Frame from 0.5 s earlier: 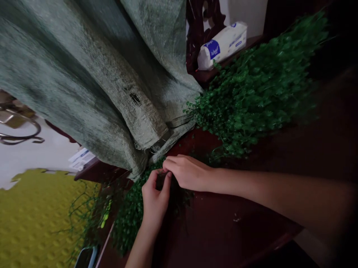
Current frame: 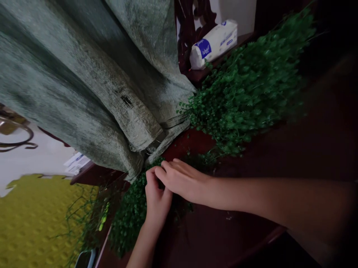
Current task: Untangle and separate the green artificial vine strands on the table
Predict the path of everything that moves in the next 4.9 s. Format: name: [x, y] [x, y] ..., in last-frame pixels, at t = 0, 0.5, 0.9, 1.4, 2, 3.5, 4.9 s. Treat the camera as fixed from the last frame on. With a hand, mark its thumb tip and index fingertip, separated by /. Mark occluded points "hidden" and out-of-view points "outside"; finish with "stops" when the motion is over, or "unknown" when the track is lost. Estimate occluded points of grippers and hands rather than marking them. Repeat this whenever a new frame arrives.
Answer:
thin green artificial vine strand: [177, 205] [181, 209] [179, 209] [181, 210] [183, 203] [169, 210] [189, 204]
left hand: [171, 180]/[163, 171] [173, 183]/[166, 166] [172, 184]/[166, 169] [173, 185]/[168, 173] [169, 181]/[167, 177] [160, 178]/[167, 180] [183, 194]/[181, 194]
right hand: [175, 176]/[161, 175] [176, 183]/[163, 173] [177, 186]/[162, 173] [178, 185]/[165, 178] [165, 146]/[154, 152] [160, 175]/[154, 179] [159, 171]/[157, 174]

